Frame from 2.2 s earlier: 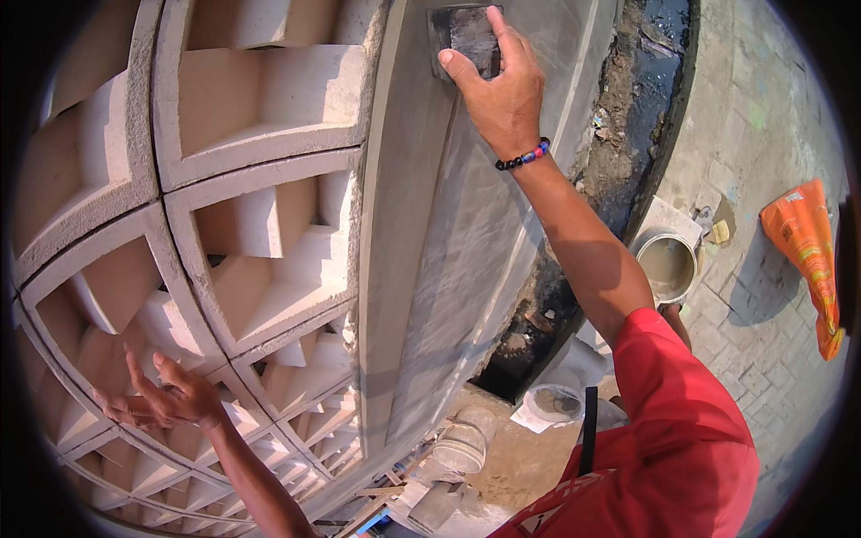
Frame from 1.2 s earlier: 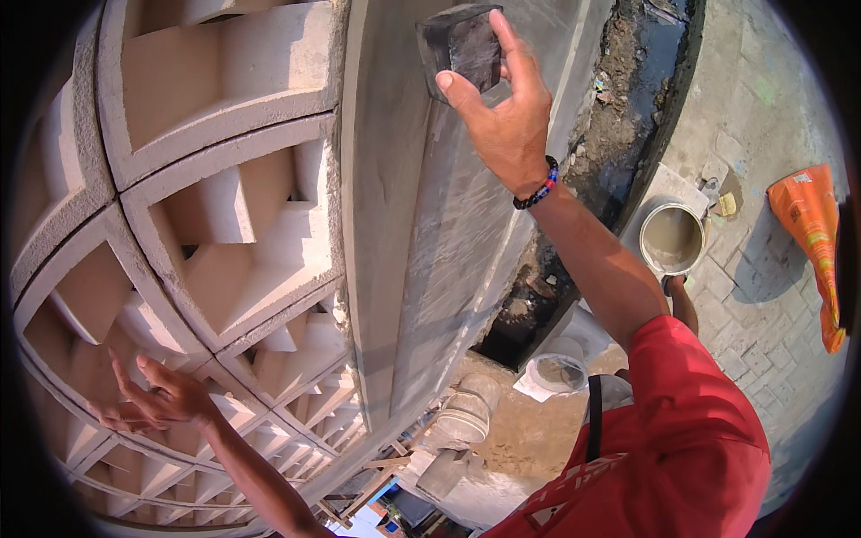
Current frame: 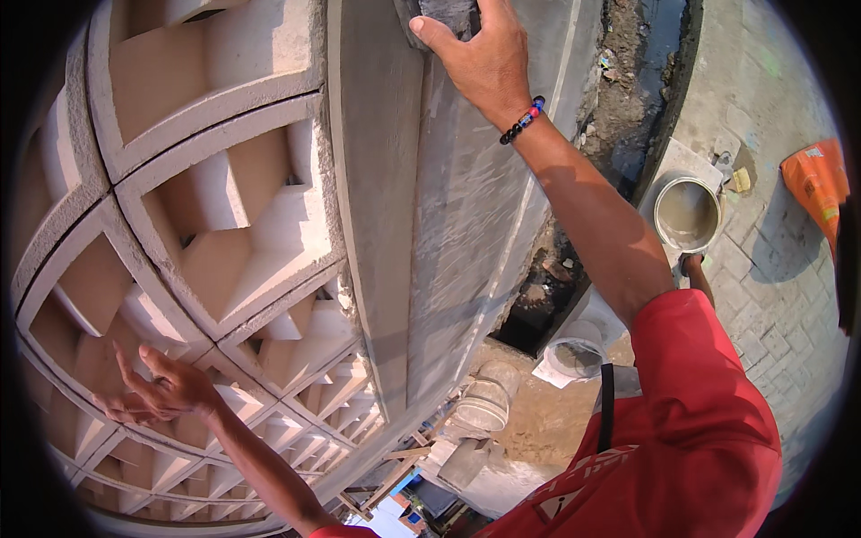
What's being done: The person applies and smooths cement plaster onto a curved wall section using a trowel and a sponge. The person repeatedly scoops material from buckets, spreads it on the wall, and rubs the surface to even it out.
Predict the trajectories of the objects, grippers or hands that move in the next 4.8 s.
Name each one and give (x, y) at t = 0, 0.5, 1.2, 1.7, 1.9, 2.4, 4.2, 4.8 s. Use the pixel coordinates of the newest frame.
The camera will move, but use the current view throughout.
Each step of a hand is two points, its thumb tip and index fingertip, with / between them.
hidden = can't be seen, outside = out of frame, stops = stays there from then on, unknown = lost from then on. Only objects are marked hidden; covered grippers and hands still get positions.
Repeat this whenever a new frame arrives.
dark gray sponge block: (437, 17) (435, 72) (426, 40) (420, 64) (406, 200) (408, 137) hidden outside
left hand: (140, 342)/(118, 339) (146, 346)/(126, 343) (137, 338)/(115, 336) (134, 337)/(113, 336) (136, 330)/(115, 330) (131, 320)/(107, 323) (145, 343)/(122, 341) (147, 347)/(126, 344)
right hand: (416, 44)/outside (421, 108)/(457, 43) (410, 67)/(447, 12) (402, 99)/(437, 37) (391, 226)/(423, 174) (390, 162)/(429, 101) outside outside

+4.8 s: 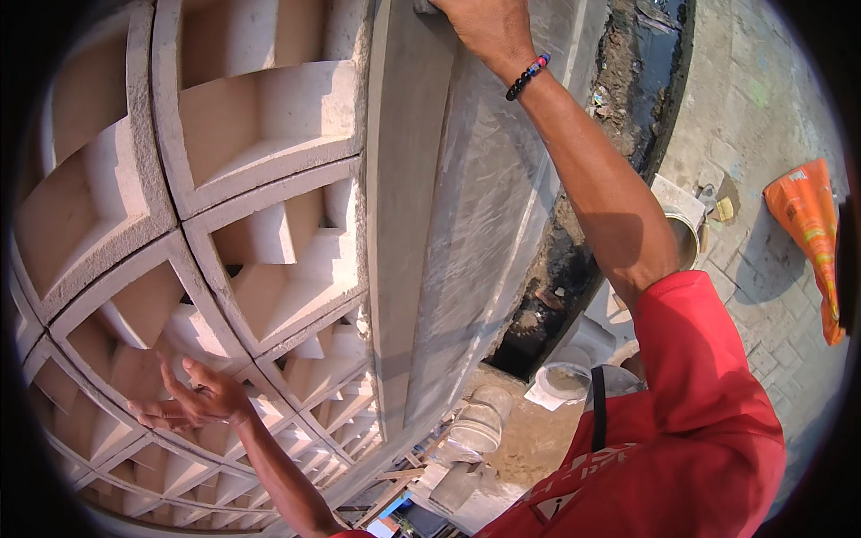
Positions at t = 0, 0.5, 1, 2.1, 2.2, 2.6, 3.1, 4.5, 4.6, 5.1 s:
dark gray sponge block: (425, 4) (518, 157) (511, 18) (517, 37) (509, 35) outside (491, 8) (457, 187) (456, 196) (521, 104)
right hand: (435, 16)/outside (548, 160)/(520, 137) (545, 17)/(520, 10) (543, 17)/(522, 16) (529, 12)/(517, 9) outside (490, 5)/outside (453, 198)/(462, 166) (451, 210)/(459, 177) (513, 106)/(532, 76)

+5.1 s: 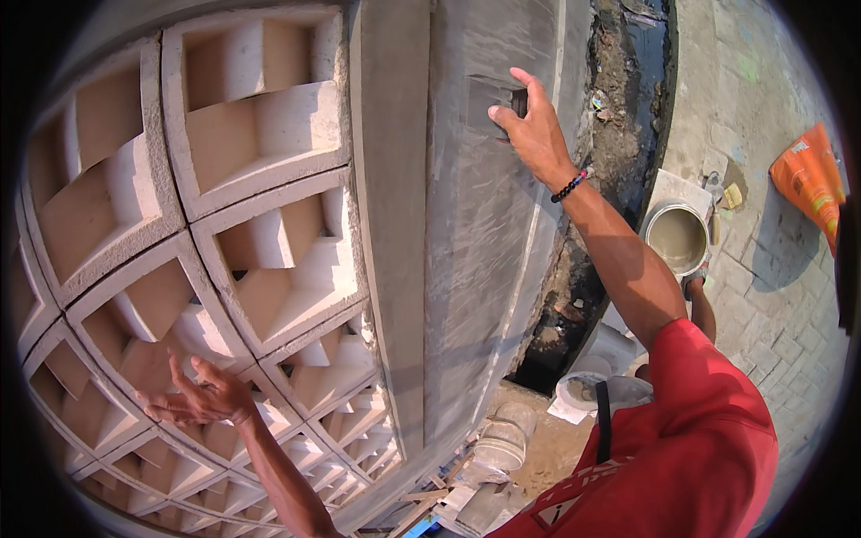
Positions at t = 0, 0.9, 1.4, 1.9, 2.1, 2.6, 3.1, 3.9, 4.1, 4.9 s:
dark gray sponge block: (500, 106) (451, 152) (510, 85) (498, 57) outside (437, 197) (418, 217) (475, 21) (463, 21) (454, 141)
right hand: (492, 109)/(509, 78) (450, 159)/(464, 135) (550, 71)/(523, 64) (520, 54)/(516, 34) (459, 5)/outside (436, 226)/(446, 169) (420, 249)/(426, 195) outside/(472, 8) outside/(467, 7) (470, 111)/(459, 130)

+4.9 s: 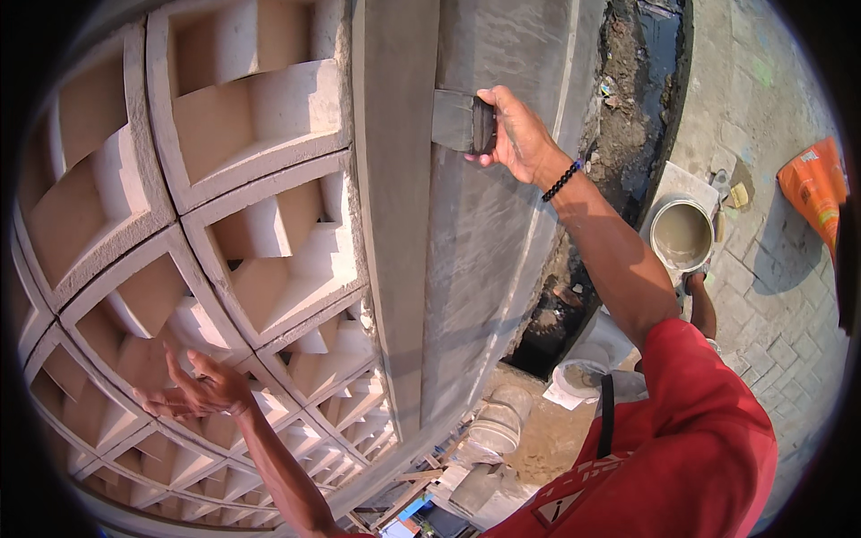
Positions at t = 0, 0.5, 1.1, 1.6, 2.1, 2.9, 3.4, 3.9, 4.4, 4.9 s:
dark gray sponge block: (463, 122) (455, 202) (463, 264) (467, 142) (479, 200) (432, 198) (438, 214) (442, 241) (444, 264) (437, 284)
left hand: (187, 352)/(163, 345) (185, 351)/(161, 343) (187, 344)/(165, 339) (185, 344)/(161, 338) (182, 339)/(156, 335) (176, 320)/(152, 318) (176, 315)/(149, 314) stops
right hand: (482, 92)/(469, 111) (469, 177)/(459, 192) (477, 241)/(463, 244) (483, 118)/(474, 130) (476, 209)/(488, 172) (425, 233)/(451, 181) (423, 259)/(441, 209) (428, 281)/(449, 233) (433, 290)/(453, 244) (429, 308)/(445, 266)

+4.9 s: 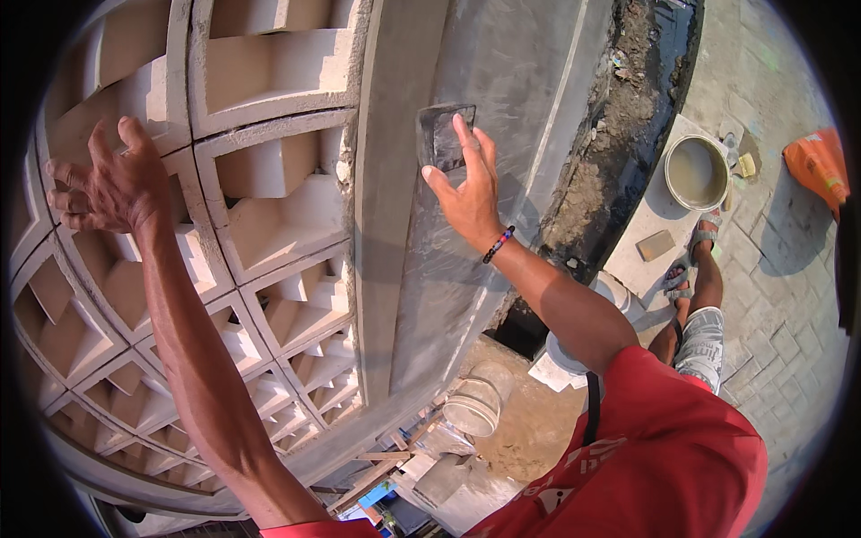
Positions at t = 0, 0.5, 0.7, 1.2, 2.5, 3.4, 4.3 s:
dark gray sponge block: (445, 137) (448, 167) (467, 22) (462, 72) (434, 103) (443, 47) (434, 158)
right hand: (431, 170)/(458, 116) (435, 203)/(455, 148) (442, 54)/(473, 13) (442, 110)/(471, 59) (404, 148)/(436, 99) (420, 94)/(451, 44) (430, 183)/(444, 127)

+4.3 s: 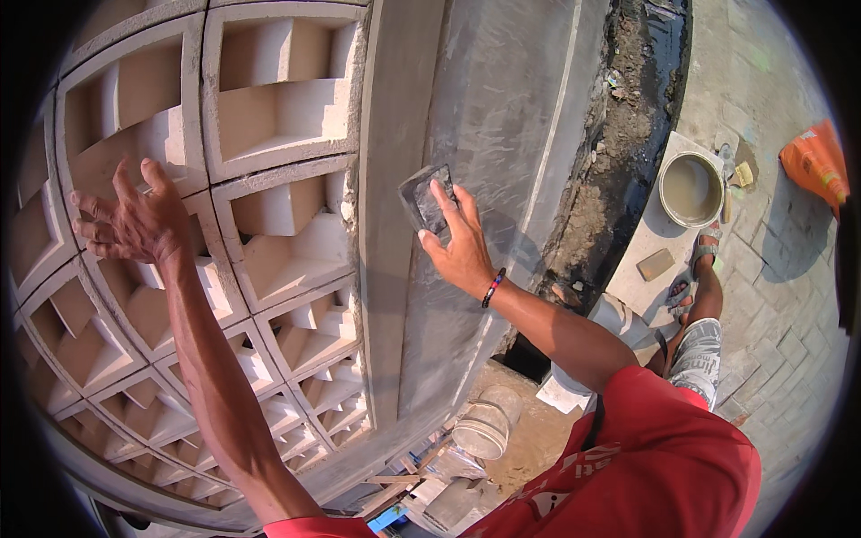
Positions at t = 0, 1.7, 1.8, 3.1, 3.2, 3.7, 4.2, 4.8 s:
dark gray sponge block: (428, 200) hidden hidden outside outside (513, 14) outside outside
left hand: (145, 159)/(118, 157) (153, 164)/(133, 154) (151, 167)/(131, 157) (149, 187)/(128, 175) (150, 185)/(129, 174) unknown
right hand: (425, 224)/(435, 170) outside outside outside outside (531, 19)/(514, 18) outside outside

